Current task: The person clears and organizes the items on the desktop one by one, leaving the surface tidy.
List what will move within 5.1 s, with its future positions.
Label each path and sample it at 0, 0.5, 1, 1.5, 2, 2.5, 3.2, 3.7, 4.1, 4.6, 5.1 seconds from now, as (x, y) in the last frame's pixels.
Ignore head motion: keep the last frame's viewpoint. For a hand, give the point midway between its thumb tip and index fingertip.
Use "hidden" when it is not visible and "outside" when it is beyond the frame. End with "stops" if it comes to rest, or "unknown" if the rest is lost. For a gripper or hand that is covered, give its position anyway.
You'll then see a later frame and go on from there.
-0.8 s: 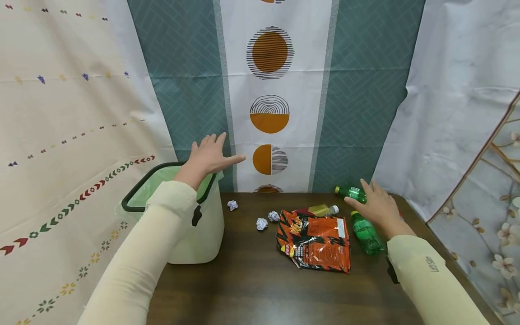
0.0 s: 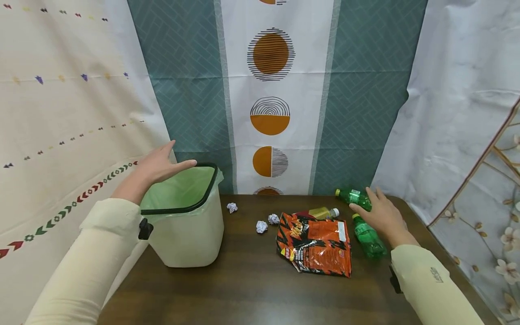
green plastic soda bottle with yellow cap: (368, 237) (368, 237) (368, 237) (368, 237) (368, 237) (365, 234) (365, 222) (358, 203) (341, 192) (304, 174) (266, 160)
left hand: (180, 150) (152, 167) (133, 186) (131, 195) stops
right hand: (358, 196) (363, 200) (370, 210) (372, 223) (367, 231) (366, 234) (368, 222) (362, 204) (345, 192) (308, 174) (268, 161)

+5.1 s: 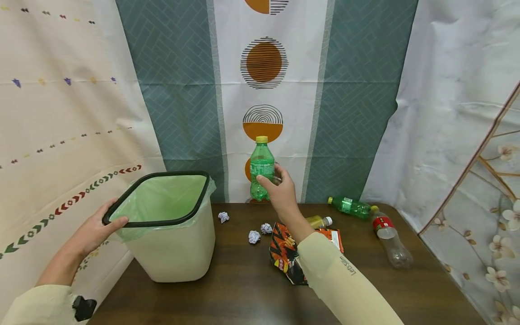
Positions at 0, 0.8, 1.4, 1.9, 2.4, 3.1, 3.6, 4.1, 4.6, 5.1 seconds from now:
green plastic soda bottle with yellow cap: (262, 169) (201, 161) (180, 167) (176, 177) hidden hidden hidden hidden hidden hidden
right hand: (262, 169) (203, 163) (183, 170) (177, 177) (185, 175) (224, 171) (250, 171) (291, 170) (333, 179) (372, 190)

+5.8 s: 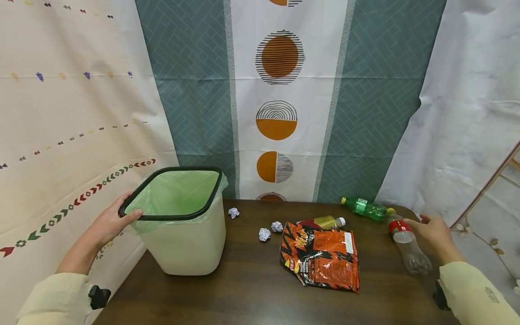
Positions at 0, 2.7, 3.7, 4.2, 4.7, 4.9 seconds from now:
clear plastic bottle with red label: (406, 241) (414, 229) (382, 195) (365, 181) (337, 168) (326, 165)
right hand: (415, 218) (418, 234) (384, 205) (363, 191) (336, 179) (326, 176)

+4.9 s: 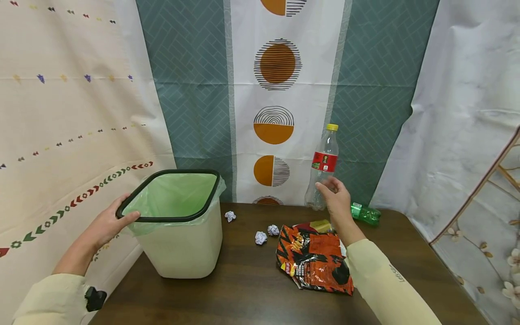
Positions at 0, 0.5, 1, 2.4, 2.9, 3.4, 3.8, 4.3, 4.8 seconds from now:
clear plastic bottle with red label: (323, 168) (296, 158) (270, 148) (186, 152) (198, 199) stops
right hand: (322, 179) (296, 171) (271, 163) (189, 171) (199, 170) (213, 169) (232, 170) (257, 174) (285, 178)

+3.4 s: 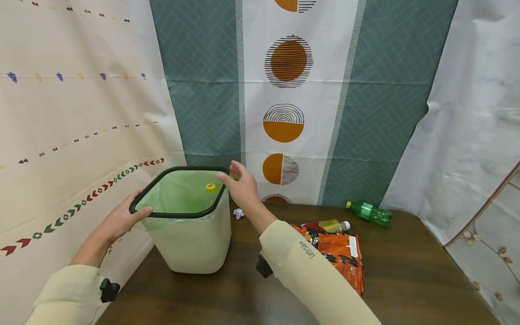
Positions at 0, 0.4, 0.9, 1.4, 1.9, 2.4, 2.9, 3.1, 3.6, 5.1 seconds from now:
orange and black chip bag: (334, 255) (334, 255) (334, 255) (334, 255) (334, 255) (334, 255) (334, 255) (334, 255) (334, 255) (327, 265)
right hand: (223, 167) (241, 168) (267, 172) (295, 176) (323, 187) (351, 209) (369, 231) (370, 237) (364, 251) (356, 260)

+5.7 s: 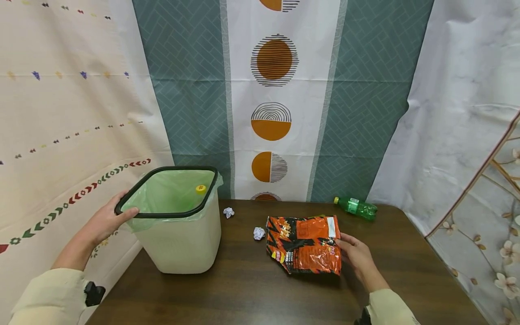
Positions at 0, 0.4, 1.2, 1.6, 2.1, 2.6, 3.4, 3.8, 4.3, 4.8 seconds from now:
orange and black chip bag: (304, 244) (302, 230) (295, 204) (292, 193) (284, 175) (266, 155) (212, 155) (195, 165) (193, 197) (193, 197)
right hand: (335, 238) (335, 226) (329, 201) (325, 189) (317, 169) (299, 147) (242, 141) (221, 147) (234, 151) (271, 154)

